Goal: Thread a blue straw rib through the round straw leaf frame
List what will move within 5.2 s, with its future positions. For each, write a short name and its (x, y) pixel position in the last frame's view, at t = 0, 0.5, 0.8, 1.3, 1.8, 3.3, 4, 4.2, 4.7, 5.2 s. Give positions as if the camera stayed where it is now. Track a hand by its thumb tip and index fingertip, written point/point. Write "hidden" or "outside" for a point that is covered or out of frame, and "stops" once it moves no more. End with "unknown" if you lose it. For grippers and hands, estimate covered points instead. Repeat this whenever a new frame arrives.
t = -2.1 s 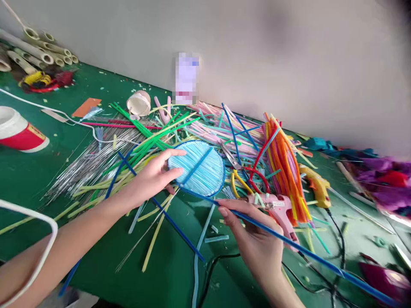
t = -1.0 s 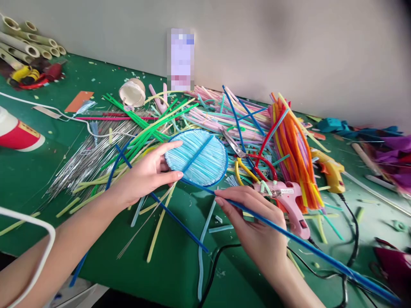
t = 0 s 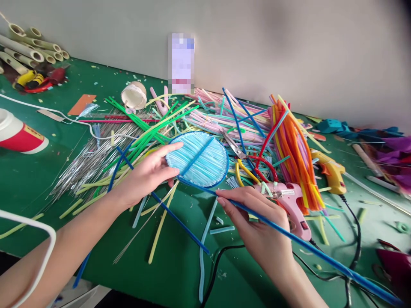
light blue round woven leaf frame: (197, 159) (196, 159) (196, 159) (196, 158) (197, 151) (200, 145) (199, 147) (198, 147) (198, 149) (194, 145)
long dark blue fuzzy straw rib: (286, 234) (283, 237) (292, 213) (293, 202) (291, 179) (278, 205) (274, 205) (275, 206) (276, 196) (276, 188)
left hand: (183, 167)/(183, 145) (186, 180)/(183, 144) (185, 177)/(183, 144) (187, 169)/(184, 143) (167, 149)/(174, 140) (183, 151)/(185, 145) (178, 148)/(179, 147) (175, 147)/(174, 149) (178, 148)/(177, 154) (172, 145)/(171, 149)
right hand: (222, 199)/(217, 197) (219, 200)/(214, 198) (232, 200)/(235, 197) (229, 192)/(229, 194) (224, 182)/(224, 184) (203, 183)/(200, 183) (197, 189)/(195, 190) (197, 190)/(194, 192) (201, 187)/(201, 189) (207, 177)/(211, 165)

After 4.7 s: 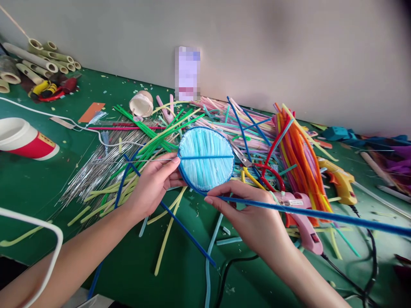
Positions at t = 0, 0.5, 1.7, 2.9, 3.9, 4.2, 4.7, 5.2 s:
light blue round woven leaf frame: (205, 158) (201, 155) (196, 155) (196, 153) (196, 147) (199, 152) (201, 155) (199, 158)
long dark blue fuzzy straw rib: (286, 209) (287, 202) (273, 165) (256, 156) (257, 162) (255, 166) (236, 180) (222, 195)
left hand: (185, 158)/(184, 162) (180, 154)/(178, 158) (171, 157)/(169, 156) (163, 153)/(161, 152) (159, 153)/(152, 152) stops
right hand: (208, 197)/(208, 199) (216, 188)/(219, 175) (221, 179)/(222, 182) (218, 173)/(227, 171) (302, 138)/(302, 135) (276, 149)/(280, 147) (256, 159)/(261, 157) (256, 171)/(258, 168)

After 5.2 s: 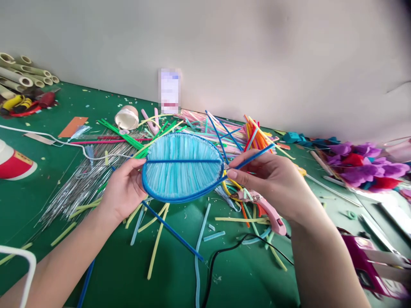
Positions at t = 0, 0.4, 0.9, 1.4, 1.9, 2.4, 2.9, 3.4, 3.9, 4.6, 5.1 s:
light blue round woven leaf frame: (184, 165) (183, 166) (184, 173) (184, 175) (184, 173) (183, 173) (182, 172) (179, 170) (180, 174) (181, 152) (176, 151)
long dark blue fuzzy straw rib: (202, 193) (197, 199) (194, 210) (193, 213) (192, 209) (190, 210) (190, 210) (190, 208) (191, 212) (185, 186) (181, 182)
left hand: (146, 161)/(142, 163) (147, 161)/(144, 162) (147, 164)/(148, 163) (149, 164)/(151, 162) (147, 163)/(151, 162) (148, 163)/(150, 162) (146, 163)/(150, 160) (144, 161)/(148, 158) (144, 162)/(149, 160) (145, 152)/(155, 148) (165, 176)/(164, 148)
right hand: (224, 172)/(228, 169) (220, 178)/(233, 158) (219, 185)/(226, 166) (222, 189)/(224, 175) (226, 180)/(224, 169) (224, 187)/(222, 175) (224, 185)/(221, 175) (250, 190)/(233, 173) (223, 181)/(231, 188) (209, 174)/(210, 181) (212, 173)/(217, 164)

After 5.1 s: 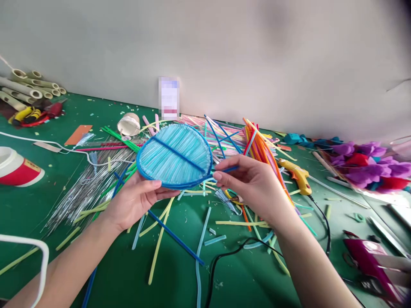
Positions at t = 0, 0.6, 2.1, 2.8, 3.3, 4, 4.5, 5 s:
light blue round woven leaf frame: (175, 156) (180, 167) (178, 158) (247, 41) (255, 131) (264, 164) (269, 164) (265, 161)
long dark blue fuzzy straw rib: (180, 186) (174, 196) (164, 185) (164, 25) (206, 79) (223, 120) (236, 129) (235, 127)
left hand: (164, 181)/(164, 153) (164, 183)/(170, 158) (174, 185)/(167, 165) (223, 109)/(195, 67) (214, 151)/(187, 82) (222, 180)/(217, 109) (223, 183)/(231, 119) (223, 176)/(233, 111)
right hand: (209, 176)/(215, 168) (215, 185)/(206, 194) (195, 191)/(184, 192) (267, 147)/(249, 140) (398, 81)/(314, 93) (338, 96)/(311, 132) (337, 99)/(324, 133) (331, 95)/(317, 132)

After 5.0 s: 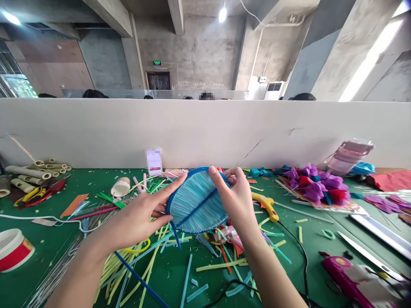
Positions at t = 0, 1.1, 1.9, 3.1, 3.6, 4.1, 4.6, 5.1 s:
light blue round woven leaf frame: (198, 201) (194, 192) (197, 189) (201, 194) (203, 201) (204, 188) (208, 190) (207, 189)
long dark blue fuzzy straw rib: (178, 185) (174, 174) (173, 165) (176, 168) (180, 173) (186, 170) (192, 175) (193, 174)
left hand: (177, 216)/(179, 175) (170, 206)/(173, 168) (167, 203)/(165, 165) (171, 208)/(173, 168) (172, 211)/(179, 173) (167, 199)/(180, 171) (169, 203)/(186, 179) (167, 201)/(188, 180)
right hand: (210, 166)/(223, 179) (220, 168)/(221, 170) (228, 169)/(238, 164) (237, 161)/(224, 166) (220, 166)/(218, 174) (222, 177)/(230, 159) (230, 172)/(227, 168) (227, 172)/(224, 166)

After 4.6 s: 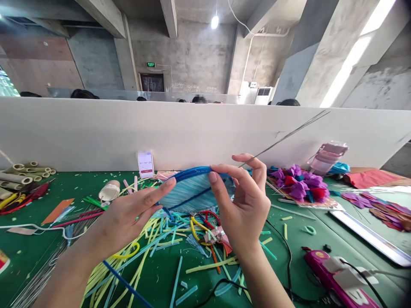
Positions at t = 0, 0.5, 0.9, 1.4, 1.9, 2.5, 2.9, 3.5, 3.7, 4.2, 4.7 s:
light blue round woven leaf frame: (194, 190) (193, 190) (193, 191) (193, 191) (193, 190) (190, 198) (191, 201) (190, 204) (185, 199) (163, 183) (169, 191)
long dark blue fuzzy straw rib: (179, 176) (179, 175) (181, 178) (180, 180) (180, 179) (175, 178) (170, 178) (170, 182) (164, 179) (154, 168) (162, 190)
left hand: (157, 205)/(172, 180) (155, 203)/(174, 181) (153, 205)/(173, 186) (148, 205)/(171, 187) (152, 205)/(176, 185) (164, 213)/(173, 177) (164, 210)/(170, 173) (163, 215)/(173, 181) (163, 203)/(165, 169) (155, 181)/(149, 178) (154, 190)/(156, 189)
right hand: (214, 173)/(211, 169) (211, 172)/(208, 167) (206, 174)/(206, 167) (208, 173)/(207, 170) (207, 173)/(207, 171) (202, 171)/(196, 164) (207, 168)/(200, 165) (202, 169)/(199, 177) (205, 167)/(204, 173) (189, 185)/(197, 168) (192, 193)/(191, 188)

